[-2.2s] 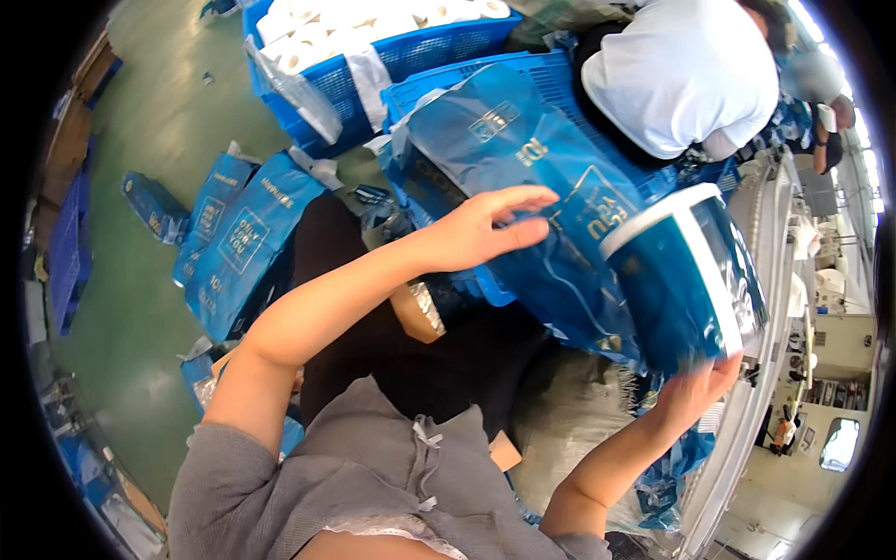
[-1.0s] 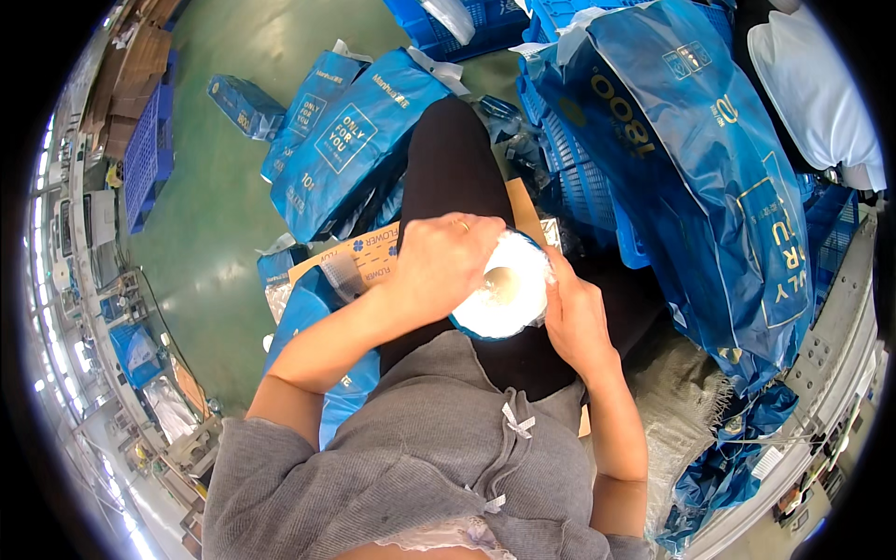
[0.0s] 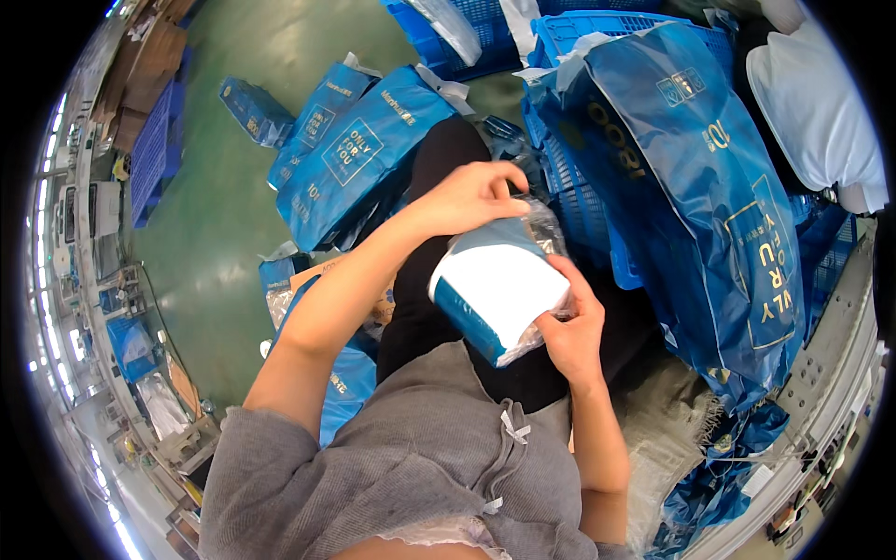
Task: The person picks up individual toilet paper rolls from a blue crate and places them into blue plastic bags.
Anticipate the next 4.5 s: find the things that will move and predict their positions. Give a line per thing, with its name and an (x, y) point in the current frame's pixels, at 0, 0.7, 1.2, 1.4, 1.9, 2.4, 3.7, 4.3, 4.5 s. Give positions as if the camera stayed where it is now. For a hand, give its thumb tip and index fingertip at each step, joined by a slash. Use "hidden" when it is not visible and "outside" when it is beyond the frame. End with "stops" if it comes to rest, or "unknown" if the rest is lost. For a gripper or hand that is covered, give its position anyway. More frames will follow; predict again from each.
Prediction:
white toilet paper roll: (497, 294) (490, 269) (477, 198) (498, 208) (537, 264) (554, 256) (553, 268) (549, 260) (568, 254)
blue plastic roll wrapper: (493, 266) (579, 273) (600, 369) hidden hidden hidden hidden hidden hidden
left hand: (519, 211)/(520, 196) (455, 254)/(467, 213) (445, 191)/(454, 184) (477, 194)/(502, 196) (512, 253)/(527, 249) (530, 238)/(541, 230) (539, 240)/(550, 210) (530, 237)/(535, 221) (509, 219)/(507, 216)
right hand: (536, 310)/(548, 258) (610, 281)/(612, 273) (610, 439)/(612, 440) (573, 503)/(585, 493) (564, 273)/(602, 231) (547, 320)/(609, 264) (558, 322)/(608, 266) (587, 294)/(588, 263) (619, 275)/(602, 257)

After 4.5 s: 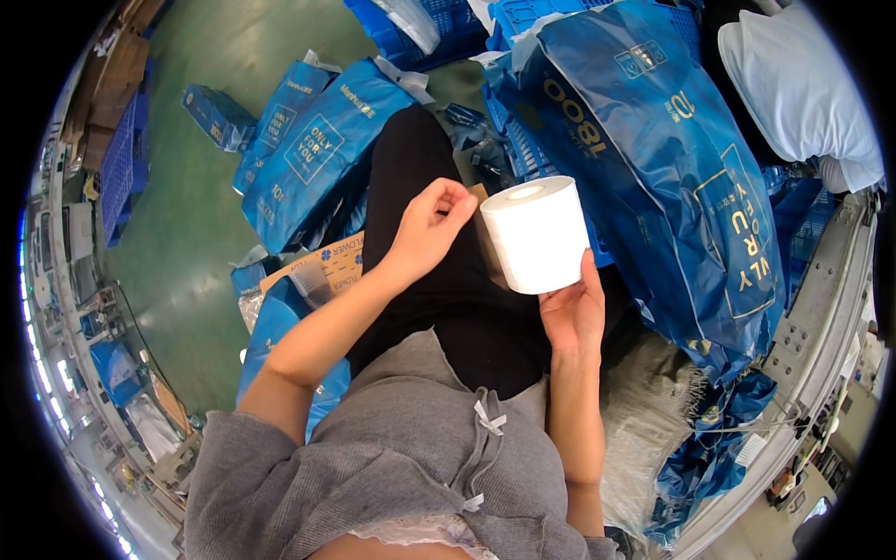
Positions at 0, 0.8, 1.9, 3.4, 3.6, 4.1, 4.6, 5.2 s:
white toilet paper roll: (536, 235) (507, 239) (485, 254) (469, 161) outside hidden hidden hidden
large blue printed plastic bag: (652, 179) (652, 179) (652, 179) (652, 179) (652, 179) (667, 170) (671, 173) (660, 162)
left hand: (474, 203)/(472, 201) (455, 271)/(468, 257) (355, 324)/(372, 310) (419, 144)/(443, 147) outside (625, 179)/(667, 131) (615, 190)/(663, 158) (622, 181)/(666, 151)
right hand: (590, 254)/(572, 237) (527, 255)/(553, 245) (526, 256)/(507, 246) (520, 271)/(559, 226) (529, 287)/(543, 257) (671, 267)/(690, 243) (718, 194)/(743, 189) (760, 292)/(782, 258)

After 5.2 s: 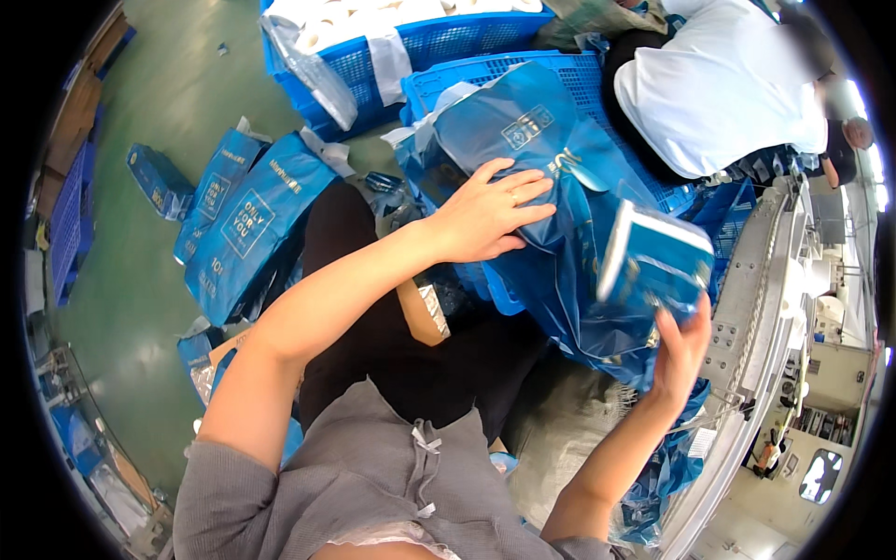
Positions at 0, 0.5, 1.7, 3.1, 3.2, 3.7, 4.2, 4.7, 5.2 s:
white toilet paper roll: (655, 262) (400, 338) (378, 350) (389, 346) (383, 330) (349, 268) (368, 259) (435, 285) (446, 289)
blue plastic roll wrapper: (658, 266) (395, 342) (385, 383) (407, 319) (431, 308) (454, 285) (469, 338) stops
left hand: (518, 241)/(554, 209) (371, 291)/(385, 280) (354, 342)/(363, 296) (368, 344)/(361, 296) (356, 327)/(346, 290) (305, 274)/(319, 274) (340, 281)/(364, 293) (388, 298)/(412, 336) (412, 283)/(425, 274)
right hand: (658, 313)/(682, 277) (428, 352)/(453, 299) (403, 349)/(409, 325) (434, 320)/(433, 322) (463, 304)/(461, 308) (510, 299)/(510, 297) (440, 288)/(444, 262) (468, 305)/(484, 266) (459, 336)/(496, 280)

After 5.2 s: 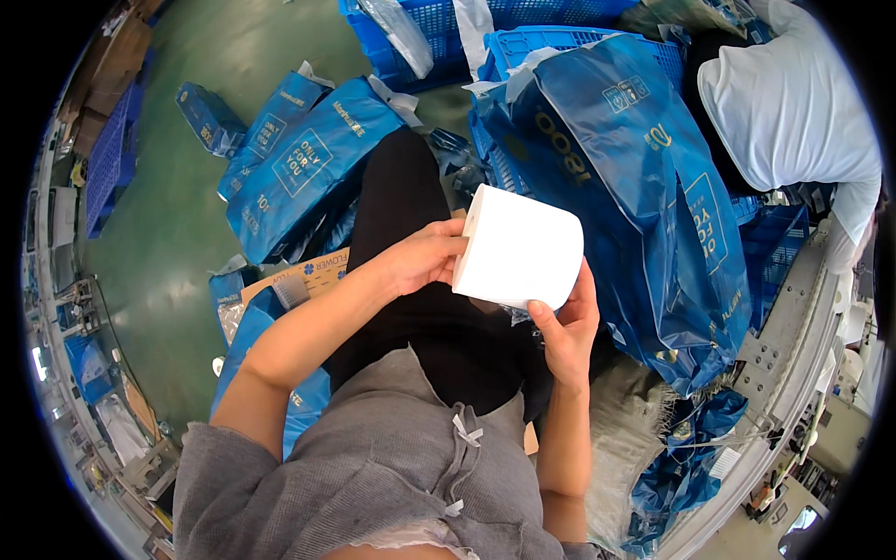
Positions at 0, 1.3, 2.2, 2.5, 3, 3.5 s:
white toilet paper roll: (518, 249) (496, 267) (506, 265) (506, 270) (502, 278) (799, 380)
left hand: (482, 237)/(494, 233) (481, 246)/(490, 217) (486, 243)/(493, 223) (483, 254)/(497, 220) (479, 263)/(497, 226) (487, 270)/(499, 249)
right hand: (528, 301)/(571, 248) (517, 309)/(548, 257) (512, 321)/(558, 256) (518, 318)/(558, 260) (524, 312)/(558, 260) (795, 431)/(797, 414)

